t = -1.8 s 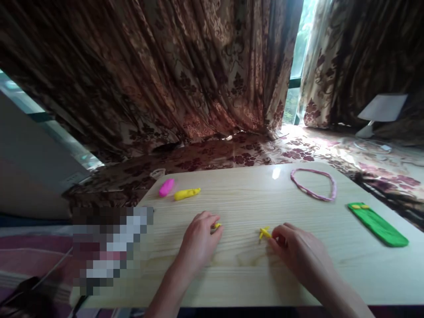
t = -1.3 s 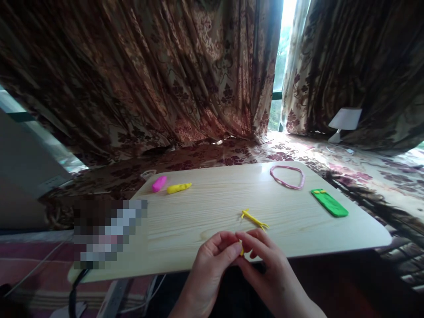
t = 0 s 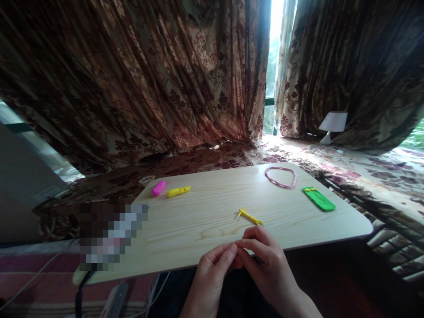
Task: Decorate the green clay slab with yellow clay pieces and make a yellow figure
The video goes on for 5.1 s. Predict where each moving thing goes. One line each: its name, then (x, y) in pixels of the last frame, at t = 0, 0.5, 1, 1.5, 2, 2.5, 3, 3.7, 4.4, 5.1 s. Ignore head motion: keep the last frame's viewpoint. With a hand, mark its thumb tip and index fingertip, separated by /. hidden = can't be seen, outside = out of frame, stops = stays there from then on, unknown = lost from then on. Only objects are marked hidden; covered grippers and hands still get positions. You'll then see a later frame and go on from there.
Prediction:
small yellow clay ball: (236, 251) (235, 247) (226, 240) (219, 244) (213, 247) hidden hidden hidden hidden hidden
left hand: (236, 248)/(244, 248) (232, 244)/(239, 240) (212, 232)/(235, 222) (196, 235)/(220, 221) (190, 235)/(218, 219) (197, 237)/(222, 221) (201, 236)/(224, 222) (199, 235)/(223, 221) (201, 235)/(225, 223) (200, 233)/(224, 219)
right hand: (242, 250)/(234, 247) (237, 255)/(228, 245) (233, 252)/(220, 235) (214, 275)/(202, 249) (217, 273)/(207, 244) (211, 287)/(200, 253) (216, 272)/(207, 242) (213, 283)/(204, 248) (215, 282)/(207, 248) (217, 280)/(209, 245)

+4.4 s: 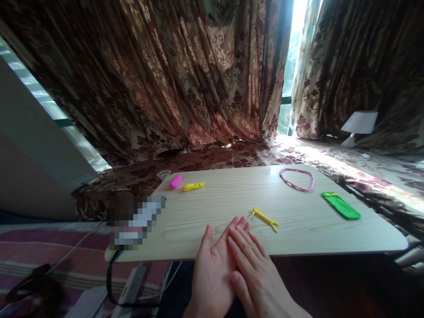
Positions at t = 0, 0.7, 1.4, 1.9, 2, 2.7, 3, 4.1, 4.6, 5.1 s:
yellow clay stick figure: (265, 219) (265, 219) (265, 219) (256, 210) (259, 212) (240, 234) (243, 233) (239, 236) (237, 238) (233, 241)
small yellow clay ball: hidden hidden (242, 239) (228, 232) (224, 228) (225, 229) (227, 229) (228, 228) (229, 228) hidden
left hand: (218, 227)/(241, 218) (217, 225)/(240, 215) (242, 241)/(245, 234) (230, 232)/(230, 225) (227, 228)/(227, 224) (229, 233)/(226, 222) (231, 233)/(228, 222) (230, 232)/(227, 224) (229, 229)/(227, 223) (233, 231)/(229, 226)
right hand: (230, 273)/(224, 240) (233, 272)/(226, 238) (252, 245)/(248, 217) (260, 211)/(261, 215) (261, 211)/(260, 215) (252, 240)/(247, 235) (252, 238)/(246, 236) (250, 239)/(246, 239) (251, 244)/(247, 237) (248, 249)/(247, 245)

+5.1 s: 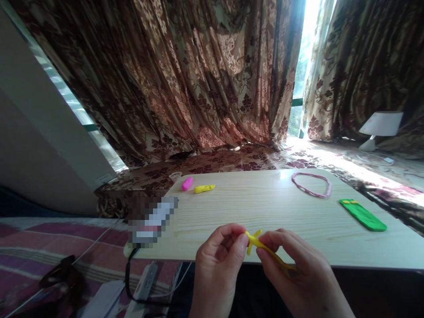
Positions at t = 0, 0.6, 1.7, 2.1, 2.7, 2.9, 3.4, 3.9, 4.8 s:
yellow clay stick figure: (264, 247) (261, 244) (258, 245) (255, 252) (256, 252) (262, 242) stops
left hand: (250, 236)/(246, 231) (243, 235)/(247, 225) (243, 244)/(244, 225) (238, 247)/(248, 233) (243, 249)/(248, 241) (232, 231)/(239, 222) (249, 233)/(256, 230) (247, 232)/(253, 224) (249, 234)/(255, 226)
right hand: (265, 256)/(264, 252) (265, 251)/(263, 249) (264, 254)/(260, 253) (260, 259)/(255, 260) (260, 259)/(256, 263) (266, 251)/(266, 248) stops

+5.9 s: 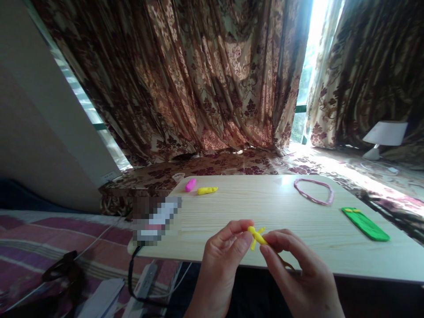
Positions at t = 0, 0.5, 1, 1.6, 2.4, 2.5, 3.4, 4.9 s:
yellow clay stick figure: (262, 240) (256, 238) (236, 234) (233, 208) (230, 214) (230, 215) (232, 224) (245, 270)
left hand: (251, 233)/(254, 226) (249, 235)/(251, 232) (237, 219)/(241, 223) (234, 201)/(236, 208) (232, 208)/(235, 211) (232, 209)/(235, 212) (235, 214)/(238, 218) (249, 255)/(255, 259)
right hand: (267, 250)/(266, 246) (259, 249)/(258, 242) (243, 211)/(241, 208) (234, 195)/(234, 201) (231, 201)/(232, 207) (231, 202)/(233, 209) (234, 209)/(235, 218) (257, 246)/(250, 248)

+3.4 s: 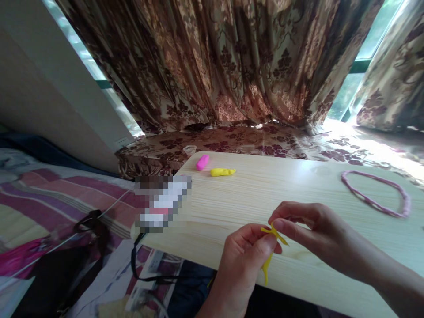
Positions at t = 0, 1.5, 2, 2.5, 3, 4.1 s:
yellow clay stick figure: (270, 249) hidden outside hidden outside outside
left hand: (276, 233)/(280, 238) outside outside outside outside outside

